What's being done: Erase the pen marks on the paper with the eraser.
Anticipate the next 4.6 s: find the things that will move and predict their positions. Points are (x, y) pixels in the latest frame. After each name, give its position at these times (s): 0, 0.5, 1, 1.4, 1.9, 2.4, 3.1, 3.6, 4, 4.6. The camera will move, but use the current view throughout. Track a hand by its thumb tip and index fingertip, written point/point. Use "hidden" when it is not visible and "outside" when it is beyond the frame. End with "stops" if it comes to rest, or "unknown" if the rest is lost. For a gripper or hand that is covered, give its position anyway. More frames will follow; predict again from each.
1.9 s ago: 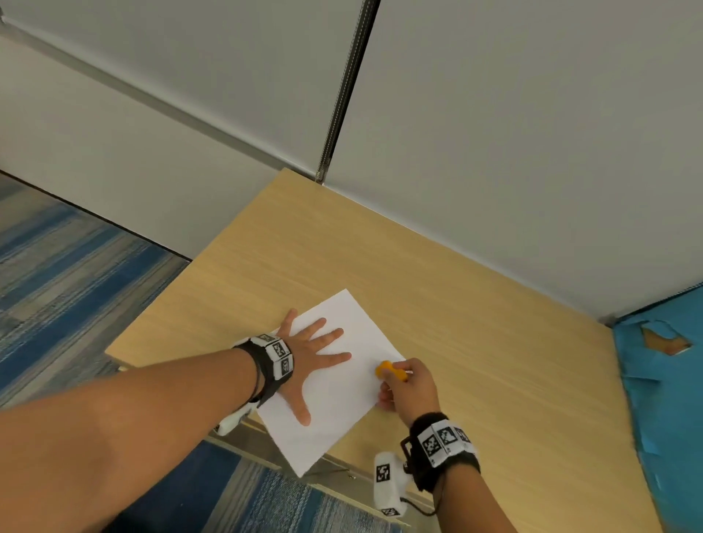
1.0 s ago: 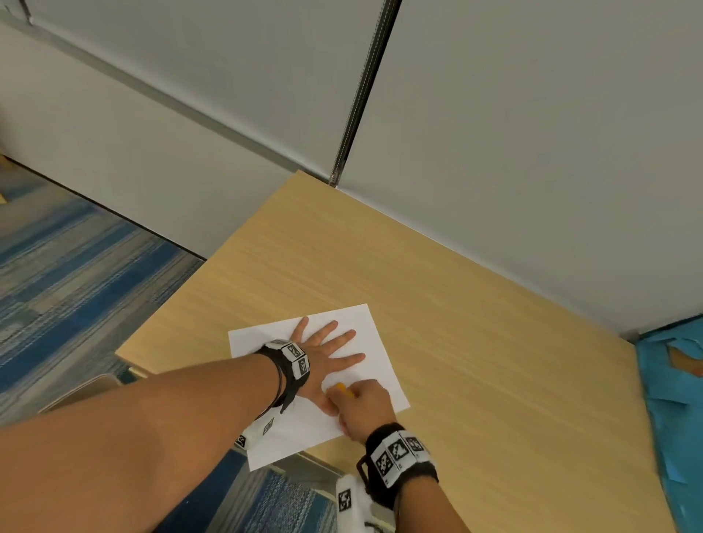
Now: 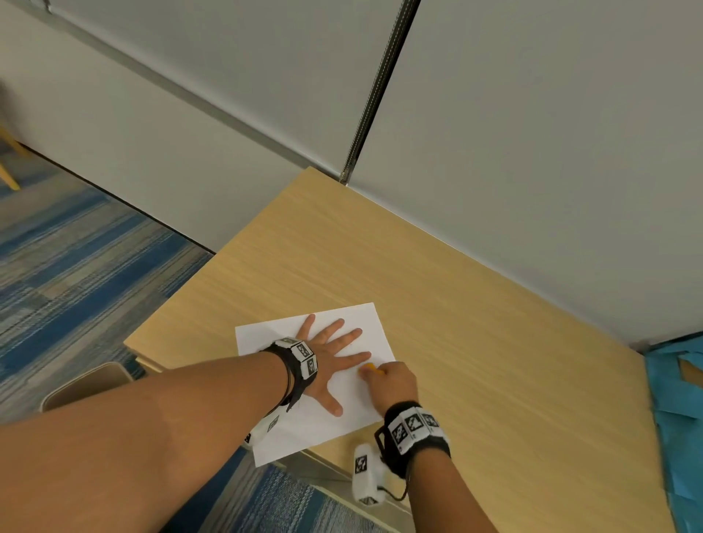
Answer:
orange eraser: (372, 369) (367, 369) (365, 369) (343, 378) (350, 368) (368, 361) (344, 386) (369, 366) (381, 391) (385, 395)
left hand: (339, 414)/(365, 351) (339, 413)/(365, 350) (340, 413)/(365, 347) (340, 413)/(361, 343) (340, 413)/(361, 344) (340, 415)/(361, 344) (341, 412)/(362, 342) (336, 416)/(362, 345) (299, 418)/(363, 380) (340, 426)/(359, 353)
right hand: (360, 367)/(367, 386) (357, 366)/(364, 385) (352, 367)/(363, 385) (339, 375)/(348, 393) (344, 369)/(353, 387) (357, 361)/(365, 377) (337, 384)/(344, 402) (364, 361)/(370, 380) (377, 382)/(375, 401) (383, 390)/(381, 410)

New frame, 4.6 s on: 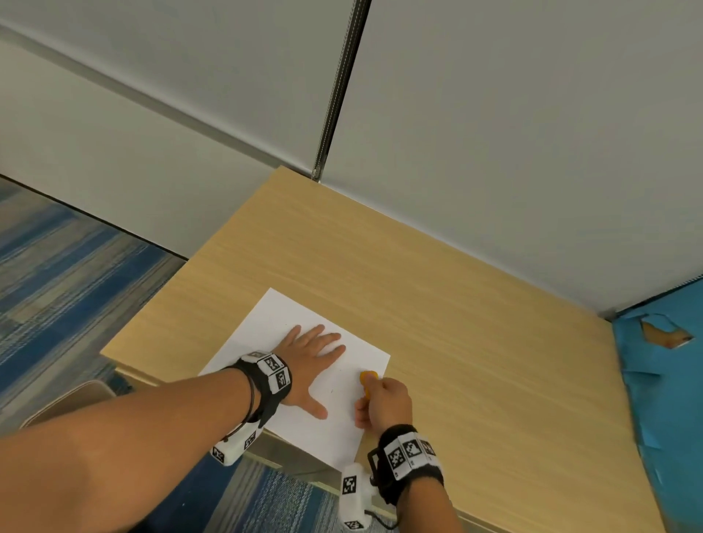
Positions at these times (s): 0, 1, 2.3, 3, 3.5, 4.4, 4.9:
orange eraser: (369, 379) (346, 376) (330, 381) (338, 368) (321, 376) (316, 375) (333, 357)
left hand: (327, 414)/(342, 343) (323, 418)/(348, 351) (323, 409)/(335, 340) (323, 411)/(331, 335) stops
right hand: (367, 375)/(366, 394) (339, 373)/(349, 393) (326, 377)/(333, 398) (331, 364)/(337, 382) (316, 374)/(321, 393) (310, 376)/(317, 394) (326, 356)/(333, 372)

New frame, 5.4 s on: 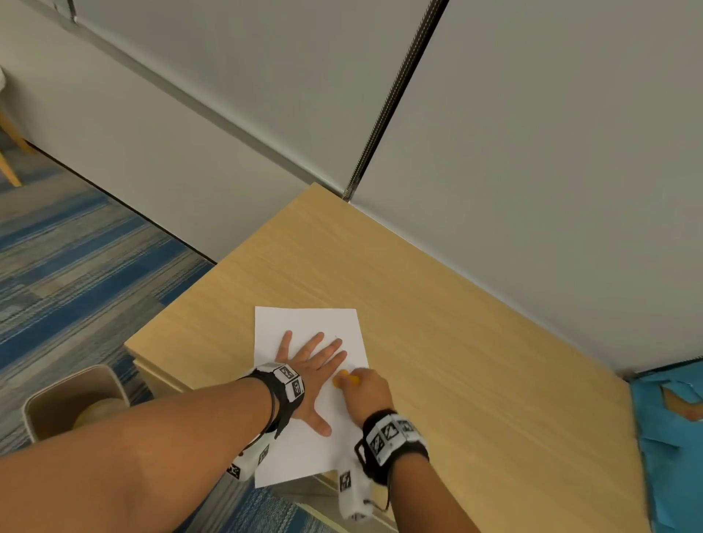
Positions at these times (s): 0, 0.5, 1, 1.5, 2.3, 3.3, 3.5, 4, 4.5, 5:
orange eraser: (346, 378) (344, 379) (366, 378) (373, 416) (376, 422) (356, 392) (331, 415) (341, 381) (320, 405) (344, 382)
left hand: (329, 434)/(341, 350) (329, 434)/(340, 351) (328, 434)/(338, 347) (311, 401)/(319, 337) (279, 421)/(331, 363) (296, 443)/(339, 364) stops
right hand: (338, 376)/(344, 393) (336, 377)/(343, 396) (361, 375)/(362, 393) (369, 412)/(367, 430) (375, 414)/(371, 436) (346, 384)/(358, 407) (320, 410)/(339, 430) (334, 375)/(343, 394) (311, 401)/(330, 418) (334, 377)/(345, 396)

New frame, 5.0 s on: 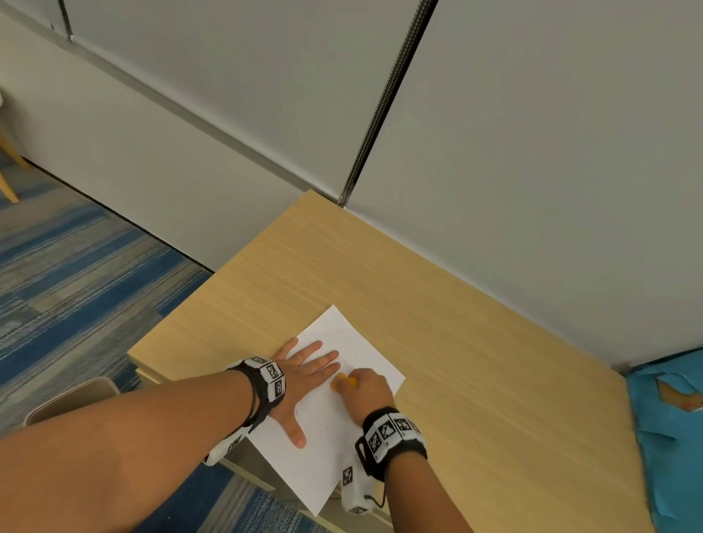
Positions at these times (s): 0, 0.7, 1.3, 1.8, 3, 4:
orange eraser: (344, 382) (339, 388) (366, 410) (347, 412) (360, 388) (378, 416)
left hand: (301, 445)/(337, 361) (300, 446)/(337, 361) (300, 444)/(336, 360) (300, 444)/(336, 360) (301, 442)/(335, 359) (267, 424)/(279, 416)
right hand: (334, 378)/(346, 396) (331, 384)/(338, 401) (362, 403)/(370, 426) (338, 406)/(353, 426) (355, 382)/(362, 406) (377, 413)/(373, 414)

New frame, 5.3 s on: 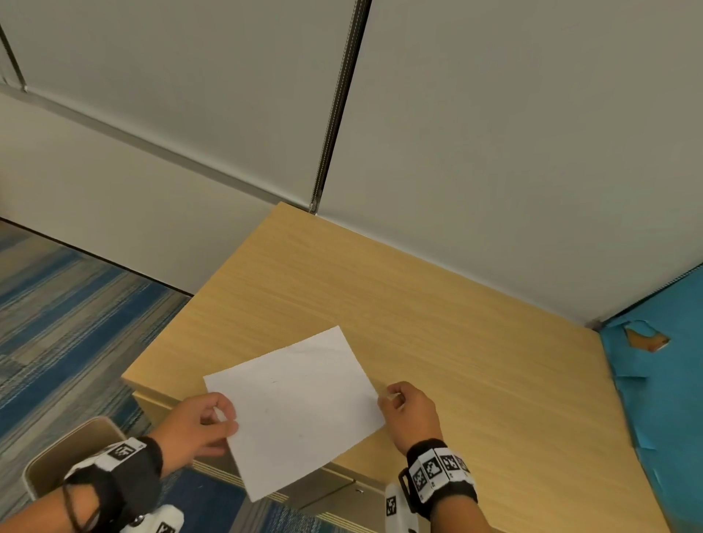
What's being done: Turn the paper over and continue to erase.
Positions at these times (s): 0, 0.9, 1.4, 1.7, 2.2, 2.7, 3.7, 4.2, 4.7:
white sheet of paper: (297, 408) (281, 396) (290, 389) (311, 393) (315, 389) stops
orange eraser: hidden (418, 424) (419, 417) (403, 409) (299, 402) (329, 395) (291, 383) (311, 373) (353, 369)
left hand: (229, 431)/(226, 427) (217, 396)/(233, 366) (250, 386)/(255, 345) (267, 410)/(281, 353) (291, 416)/(298, 353) stops
right hand: (384, 396)/(388, 390) (335, 424)/(345, 397) (412, 416)/(426, 404) (395, 407)/(405, 407) (295, 399)/(302, 390) (325, 392)/(330, 394) (294, 381)/(299, 381) (312, 372)/(318, 376) (351, 368)/(356, 378)

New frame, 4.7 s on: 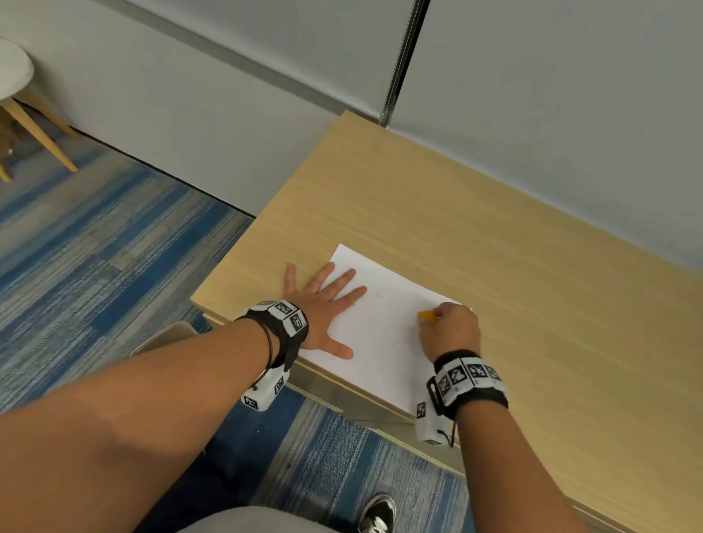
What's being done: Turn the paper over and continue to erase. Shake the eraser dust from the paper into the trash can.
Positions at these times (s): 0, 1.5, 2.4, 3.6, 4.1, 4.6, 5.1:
white sheet of paper: (383, 330) (383, 330) (383, 329) (385, 333) (380, 333) (367, 346) (359, 351)
orange eraser: (428, 316) (392, 308) (369, 298) (506, 370) (507, 379) stops
left hand: (353, 356)/(362, 286) (354, 354)/(360, 284) (355, 354)/(351, 276) (358, 352)/(348, 274) (358, 357)/(342, 284) (338, 364)/(327, 292) (326, 359)/(321, 296)
right hand: (424, 314)/(428, 324) (388, 308)/(392, 317) (368, 294)/(373, 300) (502, 366)/(514, 367) (432, 366)/(453, 353) (429, 368)/(443, 361) (425, 376)/(430, 370)

